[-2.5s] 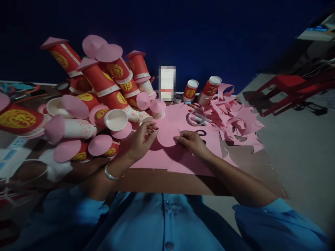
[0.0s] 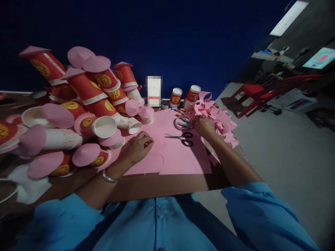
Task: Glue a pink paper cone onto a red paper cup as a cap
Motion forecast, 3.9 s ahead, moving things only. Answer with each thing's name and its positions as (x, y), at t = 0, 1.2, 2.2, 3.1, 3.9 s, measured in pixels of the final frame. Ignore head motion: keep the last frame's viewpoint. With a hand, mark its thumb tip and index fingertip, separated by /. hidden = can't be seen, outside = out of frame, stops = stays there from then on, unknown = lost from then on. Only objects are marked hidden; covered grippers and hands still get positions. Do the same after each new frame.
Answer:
blue and white glue stick: (185, 124) (172, 129) (154, 141) (153, 142) (160, 135)
left hand: (151, 142)/(153, 143) (158, 147)/(155, 133) (154, 146)/(155, 143) (159, 148)/(156, 141) (149, 139)/(149, 141)
right hand: (194, 122)/(194, 123) (184, 131)/(181, 126) (165, 142)/(163, 143) (164, 140)/(162, 141) (169, 132)/(168, 137)

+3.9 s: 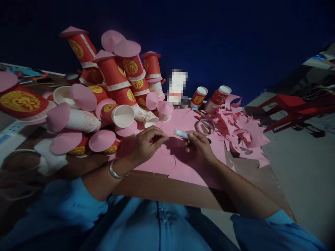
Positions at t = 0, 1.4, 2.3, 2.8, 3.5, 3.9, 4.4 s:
blue and white glue stick: (182, 135) (195, 131) (188, 134) (185, 135) (189, 136) (193, 126) (193, 125)
left hand: (166, 137)/(165, 138) (189, 129)/(188, 126) (184, 135)/(183, 131) (182, 135)/(179, 132) (165, 146)/(167, 147) (165, 148)/(169, 138) (166, 149)/(169, 132)
right hand: (188, 133)/(185, 138) (198, 130)/(192, 127) (196, 130)/(190, 138) (190, 134)/(186, 135) (190, 135)/(191, 133) (198, 126)/(202, 123) (193, 128)/(195, 121)

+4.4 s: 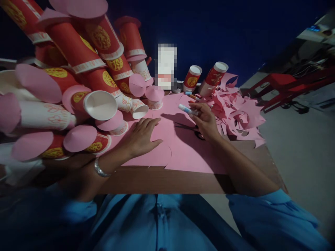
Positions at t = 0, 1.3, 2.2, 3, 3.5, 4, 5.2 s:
pink paper circle: (162, 133) (163, 130) (166, 125) (164, 123) (163, 119) (162, 121) (163, 123)
blue and white glue stick: (187, 110) (186, 122) stops
black-handled scissors: (194, 129) (194, 129) (194, 129) (194, 128) (202, 135) (186, 135) (183, 135)
left hand: (160, 140)/(161, 121) (166, 135)/(165, 124) (166, 124)/(162, 125) (165, 124)/(161, 117) (163, 120)/(159, 114) (163, 122)/(158, 116) (163, 122)/(161, 117)
right hand: (187, 114)/(188, 106) (167, 135)/(168, 130) (200, 136)/(196, 133) (202, 133)/(197, 127) (199, 144)/(194, 128) (187, 141)/(179, 132) (186, 140)/(178, 134)

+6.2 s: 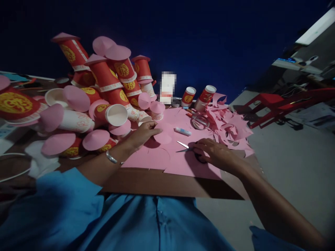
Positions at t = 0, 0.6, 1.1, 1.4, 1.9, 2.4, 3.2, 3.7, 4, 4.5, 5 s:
pink paper circle: (164, 133) (162, 146) (161, 149) stops
blue and white glue stick: (183, 131) (183, 131) (170, 139) (169, 138) (172, 133) (163, 135) (188, 121) (169, 134) (163, 139) (163, 140) (167, 137)
left hand: (165, 131)/(161, 130) (159, 148)/(155, 139) (169, 142)/(167, 134) (168, 142)/(167, 138) (154, 145)/(159, 145) (151, 150)/(150, 152) (155, 149)/(157, 147) (155, 149)/(155, 148) (150, 149)/(153, 149) (150, 149)/(150, 151) (154, 149)/(154, 149)
right hand: (200, 154)/(190, 147) (186, 134)/(184, 132) (176, 140)/(169, 134) (177, 141)/(174, 138) (179, 136)/(177, 133) (166, 138)/(163, 132) (196, 117)/(195, 118) (170, 135)/(172, 132) (162, 142)/(161, 141) (161, 142)/(163, 143) (165, 138)/(167, 139)

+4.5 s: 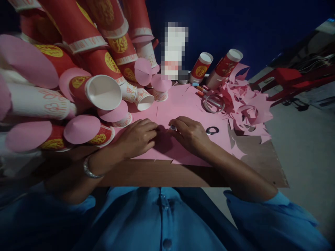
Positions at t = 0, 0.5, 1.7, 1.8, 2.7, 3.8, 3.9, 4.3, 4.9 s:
blue and white glue stick: (173, 128) (178, 124) (184, 123) (179, 124) (173, 125) (187, 114) (182, 118) (185, 123) (180, 119)
left hand: (154, 137)/(154, 139) (158, 137)/(158, 137) (156, 137)/(156, 138) (152, 137)/(152, 140) (154, 137)/(154, 139) (165, 136)/(162, 116) (172, 137)/(168, 114) (179, 123)/(179, 120) (175, 120)/(174, 118)
right hand: (168, 129)/(169, 130) (173, 125)/(174, 125) (175, 123)/(176, 123) (172, 125)/(171, 124) (168, 126)/(170, 127) (192, 114)/(194, 111) (189, 118)/(191, 115) (203, 110)/(196, 118) (194, 117)/(187, 112)

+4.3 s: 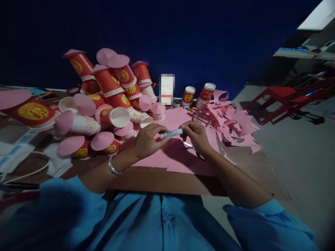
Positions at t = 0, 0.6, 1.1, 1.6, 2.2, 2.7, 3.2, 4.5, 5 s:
pink paper circle: (166, 146) (166, 146) (166, 146) (166, 146) (166, 146) (166, 146) (166, 146) (161, 137) (163, 138)
blue and white glue stick: (172, 134) (168, 131) (168, 131) (172, 129) (192, 121) stops
left hand: (168, 134)/(168, 133) (165, 133)/(165, 131) (165, 132)/(165, 131) (168, 131)/(168, 129) (168, 131)/(166, 126) (162, 138)/(163, 134) (159, 147)/(164, 134) (159, 129)/(156, 127) (163, 133)/(161, 132)
right hand: (180, 124)/(181, 131) (176, 129)/(175, 127) (175, 130)/(174, 130) (178, 127)/(177, 127) (190, 118)/(186, 115) (194, 119)/(189, 116) (193, 120)/(190, 111) (168, 135)/(171, 137) (169, 136)/(172, 138)

